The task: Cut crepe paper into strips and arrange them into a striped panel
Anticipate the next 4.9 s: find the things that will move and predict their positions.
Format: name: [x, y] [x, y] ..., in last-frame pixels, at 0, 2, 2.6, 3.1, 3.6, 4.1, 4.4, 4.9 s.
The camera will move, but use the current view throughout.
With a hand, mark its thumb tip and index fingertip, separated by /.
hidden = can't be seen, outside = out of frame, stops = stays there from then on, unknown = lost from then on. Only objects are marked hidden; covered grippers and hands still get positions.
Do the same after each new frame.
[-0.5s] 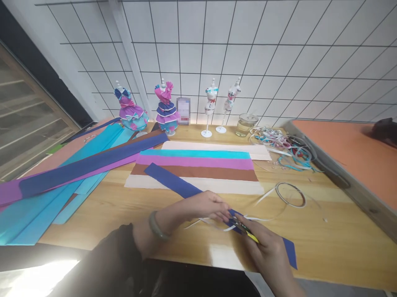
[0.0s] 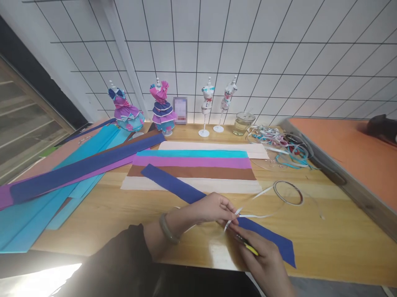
yellow and black thread snips: [243, 241] [320, 231] stops
thin white tape backing strip: [233, 219] [148, 244] [184, 231] [201, 195] [217, 182] [295, 143] stops
dark blue crepe paper strip: [208, 206] [208, 206] [208, 206] [208, 206] [208, 206] [208, 204] [209, 204] [202, 197]
left hand: [242, 221]/[238, 219] [136, 161]/[139, 157] [205, 203]/[203, 209] [196, 178]/[197, 176] [186, 167]/[185, 166] [195, 195]/[197, 186] [195, 195]/[194, 192] [190, 187]/[189, 190]

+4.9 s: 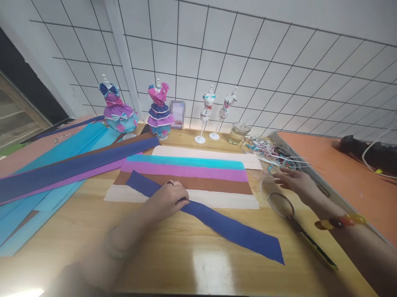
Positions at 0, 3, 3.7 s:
dark blue crepe paper strip: [202, 212] [181, 216] [182, 212]
left hand: [188, 200]/[187, 203] [111, 200]/[108, 184] [113, 197]/[110, 185]
right hand: [277, 170]/[275, 171] [260, 219]/[261, 225] [261, 215]/[265, 227]

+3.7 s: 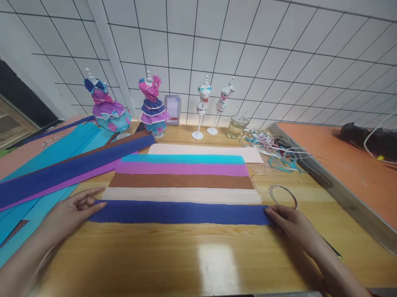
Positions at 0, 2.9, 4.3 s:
dark blue crepe paper strip: [181, 213] [185, 211] [188, 230]
left hand: [108, 201]/[104, 187] [107, 203]/[105, 189] [92, 215]/[97, 200]
right hand: [265, 210]/[269, 222] [261, 202]/[271, 219] [218, 253]/[208, 231]

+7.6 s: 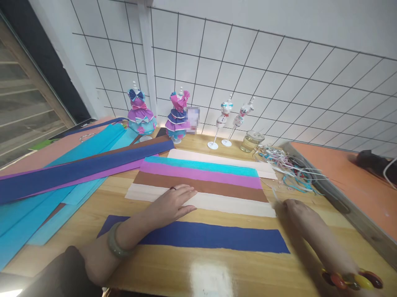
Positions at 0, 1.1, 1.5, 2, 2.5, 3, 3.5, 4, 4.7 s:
thin roll of double-sided tape: hidden [302, 191] [241, 187] [211, 189] [211, 185] [204, 189] [200, 190] [222, 206] [228, 199]
left hand: [194, 209]/[199, 193] [194, 210]/[200, 196] [190, 194]/[195, 183] [184, 183]/[194, 184] [183, 190]/[190, 176] [192, 198]/[199, 197] [194, 202]/[196, 202] [202, 220]/[201, 202] [195, 210]/[202, 203]
right hand: [290, 211]/[288, 214] [301, 192]/[299, 189] [237, 206]/[232, 198] [211, 211]/[204, 204] [213, 210]/[204, 199] [211, 218]/[198, 206] [200, 213]/[196, 197] [215, 200]/[202, 188] [211, 197]/[208, 184]

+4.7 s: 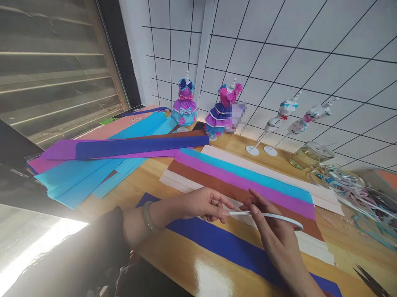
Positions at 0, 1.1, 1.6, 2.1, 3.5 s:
thin roll of double-sided tape: [278, 220] [297, 264] [308, 284] hidden [299, 278]
left hand: [231, 217]/[237, 211] [226, 228]/[217, 243] [225, 228]/[224, 238] [224, 218]/[224, 218] [236, 228]/[245, 221]
right hand: [251, 209]/[248, 193] [268, 247]/[292, 241] [273, 246]/[289, 261] unknown

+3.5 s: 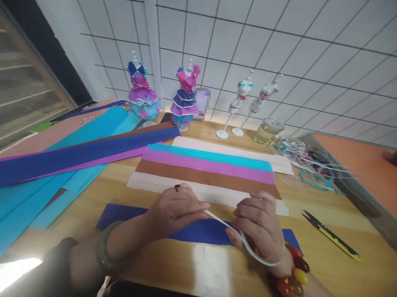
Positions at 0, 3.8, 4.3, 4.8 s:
thin roll of double-sided tape: [262, 247] hidden hidden [222, 211]
left hand: [207, 217]/[213, 209] [123, 188]/[121, 189] stops

